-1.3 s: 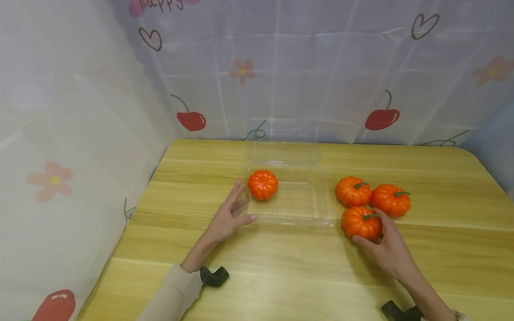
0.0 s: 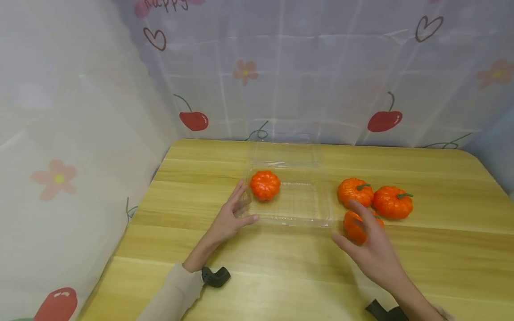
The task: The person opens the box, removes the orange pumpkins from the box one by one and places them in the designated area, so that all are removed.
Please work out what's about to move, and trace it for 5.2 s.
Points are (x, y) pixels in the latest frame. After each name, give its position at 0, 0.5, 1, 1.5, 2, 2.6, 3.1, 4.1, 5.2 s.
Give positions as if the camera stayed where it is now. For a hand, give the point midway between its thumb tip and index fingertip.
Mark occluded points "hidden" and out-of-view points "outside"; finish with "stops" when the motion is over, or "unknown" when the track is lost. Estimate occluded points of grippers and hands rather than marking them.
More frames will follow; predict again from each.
small orange pumpkin: (265, 185) (265, 185) (265, 185) (265, 184) (264, 189) (265, 188) (264, 189) (267, 184) (278, 187)
right hand: (341, 216) (303, 199) (276, 186) (273, 183) (274, 182) (272, 187) (269, 187) (270, 180) (281, 187)

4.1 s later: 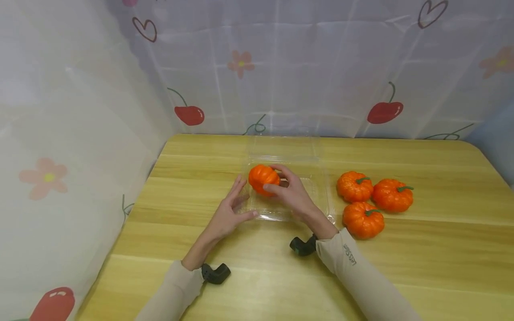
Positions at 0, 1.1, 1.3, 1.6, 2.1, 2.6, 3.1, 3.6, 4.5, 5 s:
small orange pumpkin: (264, 180) (275, 183) (279, 189) (284, 194) (291, 199) (298, 205) (331, 212) (361, 219) (412, 227) (406, 230)
right hand: (268, 175) (278, 183) (280, 186) (287, 191) (293, 194) (298, 204) (331, 208) (363, 218) (414, 223) (410, 227)

